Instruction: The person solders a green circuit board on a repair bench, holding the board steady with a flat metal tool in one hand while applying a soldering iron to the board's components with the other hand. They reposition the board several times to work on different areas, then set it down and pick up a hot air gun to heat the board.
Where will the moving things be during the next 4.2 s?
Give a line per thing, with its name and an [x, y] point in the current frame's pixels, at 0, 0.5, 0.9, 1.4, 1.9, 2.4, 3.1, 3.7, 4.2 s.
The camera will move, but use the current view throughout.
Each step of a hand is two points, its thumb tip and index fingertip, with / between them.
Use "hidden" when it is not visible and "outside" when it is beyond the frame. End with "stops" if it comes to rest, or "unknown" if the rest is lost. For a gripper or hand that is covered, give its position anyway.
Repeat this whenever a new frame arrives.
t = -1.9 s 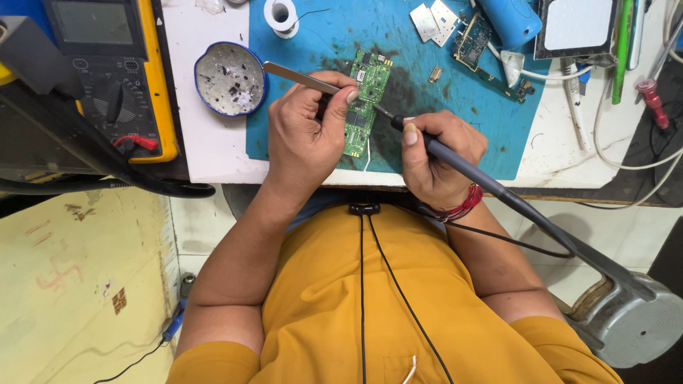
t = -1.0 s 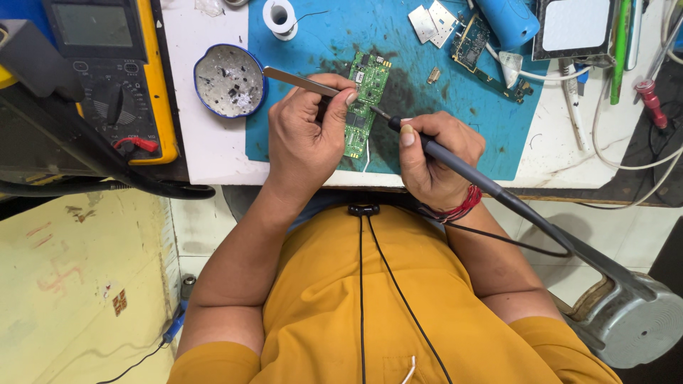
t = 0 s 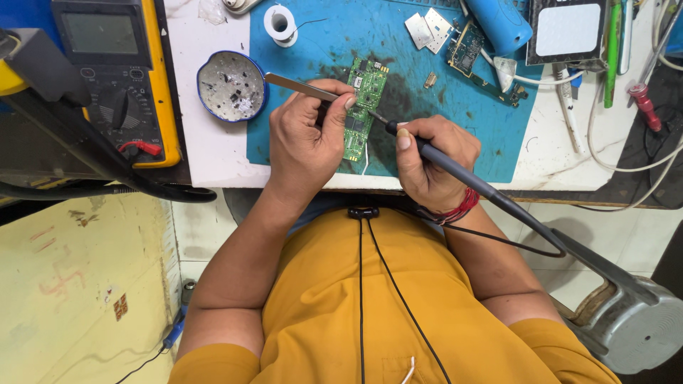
metal tweezers: [311, 91] [308, 89] [252, 51] [236, 37] [258, 57] [143, 124] [155, 108] [126, 123] [299, 97]
round blue tin of flux: [232, 85] [232, 85] [211, 66] [200, 57] [194, 55] stops
white solder wire spool: [280, 25] [280, 25] [268, 10] hidden hidden hidden hidden hidden hidden
left hand: [351, 94]/[348, 93] [347, 90]/[343, 90] [299, 47]/[297, 31] [275, 28]/[277, 9] [283, 55]/[280, 27] [183, 90]/[170, 80] [185, 80]/[175, 80] [195, 92]/[185, 92] [336, 102]/[328, 96]
right hand: [402, 130]/[406, 131] [405, 128]/[409, 130] [403, 129]/[407, 125] [401, 127]/[407, 121] [404, 127]/[410, 119] [405, 127]/[412, 120] [402, 127]/[411, 120] [403, 126]/[412, 117] [418, 125]/[423, 132]

